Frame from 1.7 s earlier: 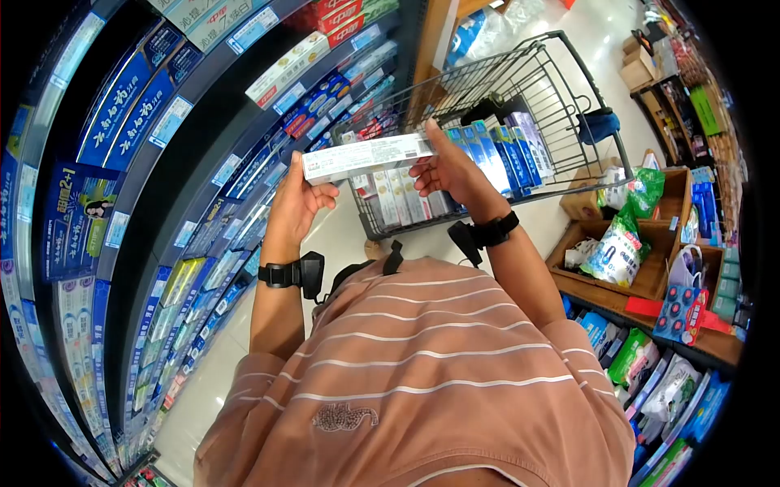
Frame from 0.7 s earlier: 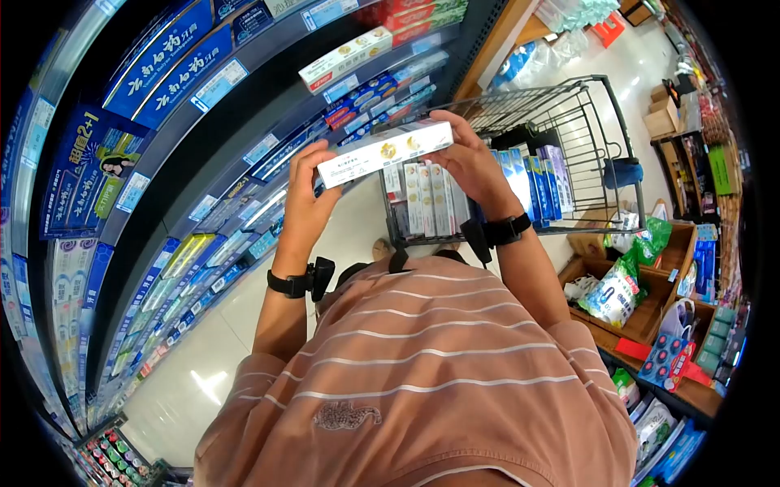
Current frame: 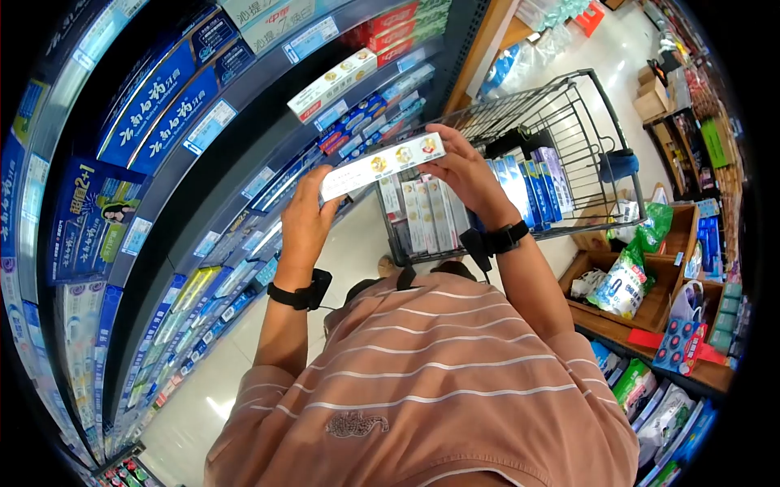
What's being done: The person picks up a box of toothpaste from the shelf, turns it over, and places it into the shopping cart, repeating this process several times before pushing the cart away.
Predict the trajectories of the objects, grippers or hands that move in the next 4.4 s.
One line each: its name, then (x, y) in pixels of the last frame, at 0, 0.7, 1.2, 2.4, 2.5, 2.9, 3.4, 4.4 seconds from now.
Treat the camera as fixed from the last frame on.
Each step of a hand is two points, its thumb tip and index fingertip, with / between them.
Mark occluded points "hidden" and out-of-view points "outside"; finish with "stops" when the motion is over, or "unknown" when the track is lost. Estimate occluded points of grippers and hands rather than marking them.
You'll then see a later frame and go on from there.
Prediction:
white toothpaste box with red logo: (383, 166) (339, 85) (333, 83) (317, 84) stops
wire shopping cart: (506, 170) (506, 170) (506, 170) (506, 170) (512, 175) (511, 181) (506, 193) (478, 287)
left hand: (341, 197)/(326, 169) (319, 122)/(300, 106) (310, 113)/(291, 99) (291, 152)/(276, 135) (302, 186)/(286, 169) (429, 277)/(414, 256) (432, 282)/(414, 262) (420, 388)/(412, 386)
right hand: (439, 159)/(428, 128) (438, 140)/(427, 128) (431, 145)/(421, 137) (565, 195)/(564, 188) (595, 188)/(599, 181) (614, 204)/(621, 197) (606, 230)/(609, 230) (592, 297)/(596, 299)

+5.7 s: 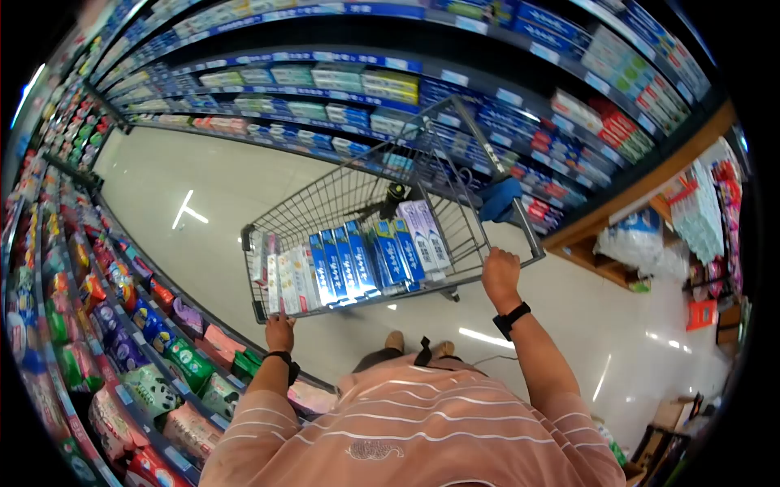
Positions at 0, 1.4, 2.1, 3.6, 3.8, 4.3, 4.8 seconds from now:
wire shopping cart: (384, 231) (313, 213) (318, 214) (349, 187) (364, 177) (404, 137) (421, 120)
left hand: (293, 319)/(284, 316) (329, 313)/(324, 318) (384, 280)/(376, 279) (373, 307)/(370, 309) (389, 291)/(389, 294) (420, 243)/(420, 247) (434, 228)/(435, 232)
right hand: (489, 259)/(492, 260) (508, 260)/(506, 246) (498, 257)/(494, 247) (452, 232)/(451, 228) (460, 217)/(457, 207) (471, 179)/(470, 163) (477, 162)/(476, 151)

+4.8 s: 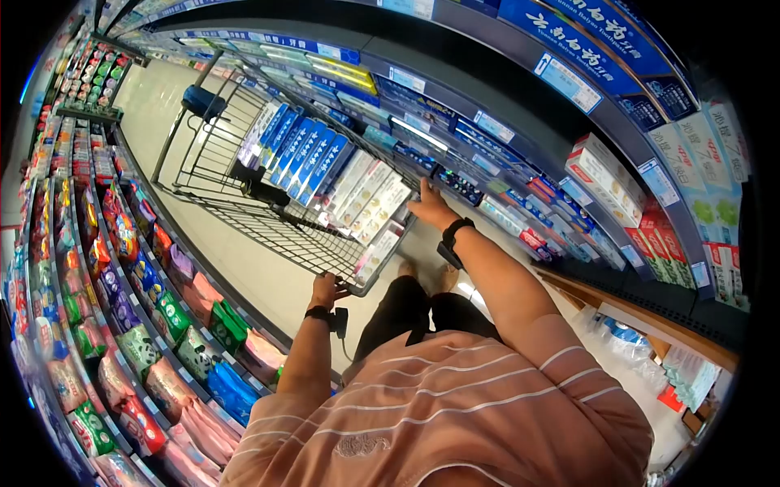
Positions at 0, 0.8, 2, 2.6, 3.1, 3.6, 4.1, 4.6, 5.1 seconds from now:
white toothpaste box with red logo: (380, 208) (380, 208) (380, 208) (374, 200) (371, 198) (410, 180) (450, 162) (476, 182) (501, 186)
left hand: (333, 274)/(338, 275) (364, 239)/(359, 230) (389, 217)/(378, 203) (386, 214)/(376, 199) (372, 191)/(375, 188) (406, 161)/(419, 162) (427, 149)/(441, 147) (395, 122)/(426, 130) (430, 150)/(440, 127)
right hand: (408, 204)/(425, 177) (466, 222)/(466, 217) (489, 233)/(485, 231) (480, 236)/(477, 233) (480, 228)/(475, 225) (445, 196)/(440, 190) (488, 191)/(462, 188) (500, 208)/(516, 168) (540, 201)/(540, 175)

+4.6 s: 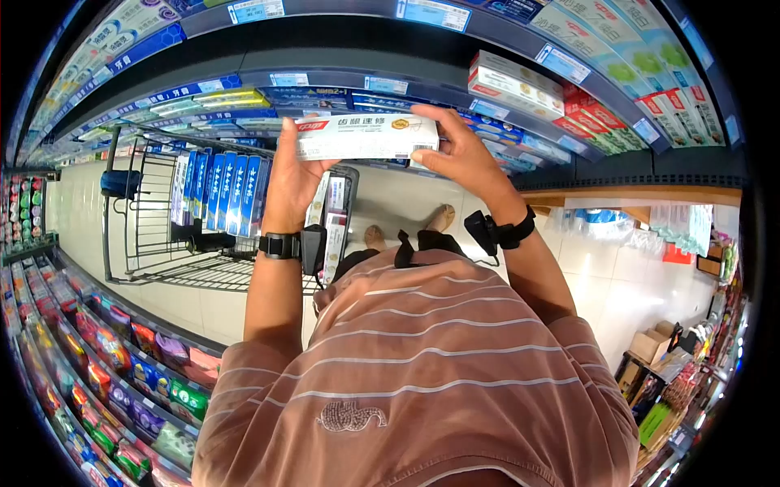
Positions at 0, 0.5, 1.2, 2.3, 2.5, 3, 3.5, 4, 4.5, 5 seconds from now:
white toothpaste box with red logo: (367, 136) (385, 130) (440, 128) (512, 124) (518, 113) (518, 102) (512, 93) (513, 91) (517, 71) (517, 71)
left hand: (285, 121)/(319, 115) (327, 132)/(330, 107) (380, 123)/(382, 114) (483, 112)/(475, 91) (489, 105)/(480, 83) (489, 98)/(478, 75) (486, 88)/(476, 70) (482, 86)/(470, 69) (301, 146)/(295, 142) (334, 241)/(317, 224)
right hand: (416, 152)/(416, 111) (451, 130)/(443, 107) (501, 141)/(492, 121) (556, 149)/(557, 133) (562, 137)/(565, 122) (558, 131)/(562, 115) (554, 123)/(562, 112) (554, 128)/(562, 116) (537, 146)/(532, 137) (461, 146)/(454, 139)

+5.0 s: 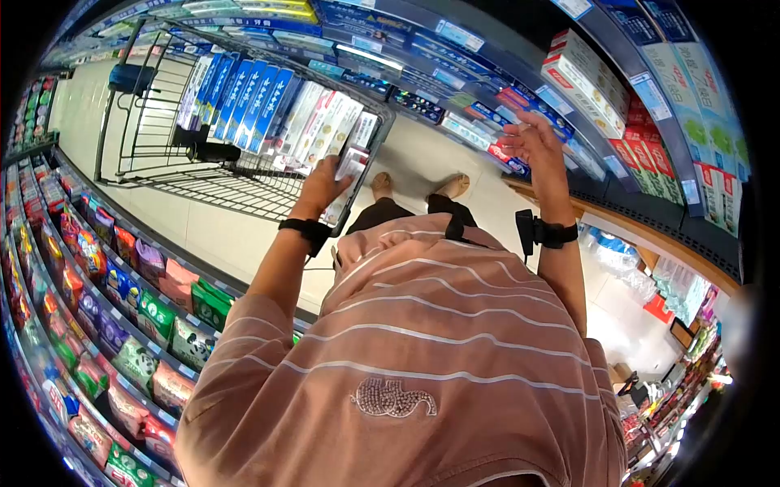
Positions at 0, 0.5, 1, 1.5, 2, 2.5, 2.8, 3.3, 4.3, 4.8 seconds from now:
white toothpaste box with red logo: (347, 174) (349, 172) (339, 139) (397, 89) (400, 74) (435, 88) (441, 90) (458, 101) (474, 92) (474, 92)
left hand: (351, 179)/(337, 157) (358, 179)/(348, 150) (323, 116)/(327, 87) (361, 50)/(372, 33) (347, 71)/(358, 56) (382, 114)/(393, 98) (364, 74)/(407, 98) (413, 103)/(442, 122) (438, 90)/(471, 114) (438, 89)/(470, 116)
right hand: (525, 125)/(517, 116) (491, 120)/(481, 112) (463, 112)/(456, 104) (428, 86)/(417, 92) (475, 71)/(448, 78) (509, 63)/(484, 71) (518, 67)/(492, 74) (526, 63)/(508, 67) (516, 87)/(499, 77) (513, 93)/(498, 78)

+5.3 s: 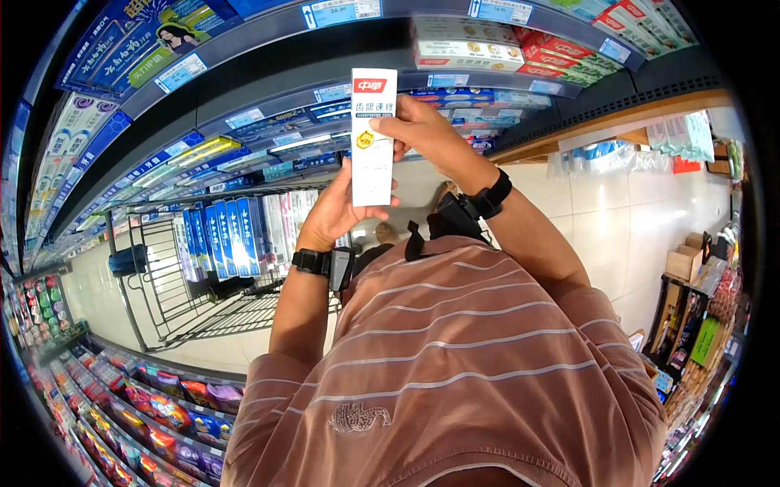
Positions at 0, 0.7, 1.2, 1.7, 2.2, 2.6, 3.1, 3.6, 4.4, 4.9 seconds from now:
white toothpaste box with red logo: (373, 136) (376, 138) (381, 135) (399, 118) (421, 112) (465, 78) (474, 55) (458, 29) stops
left hand: (343, 158)/(384, 158) (346, 159)/(387, 160) (357, 163)/(368, 157) (384, 171)/(354, 142) (388, 137)/(376, 133) (434, 89)/(418, 74) (444, 65)/(428, 42) (423, 54)/(404, 38) (332, 239)/(319, 228) (345, 236)/(339, 224)
right hand: (375, 122)/(374, 118) (387, 124)/(380, 118) (403, 117)/(386, 116) (420, 104)/(405, 96) (452, 98)/(432, 96) (508, 80)/(487, 79) (509, 71)/(497, 76) (509, 67)/(496, 67) (400, 146)/(393, 150) (395, 152)/(391, 158)

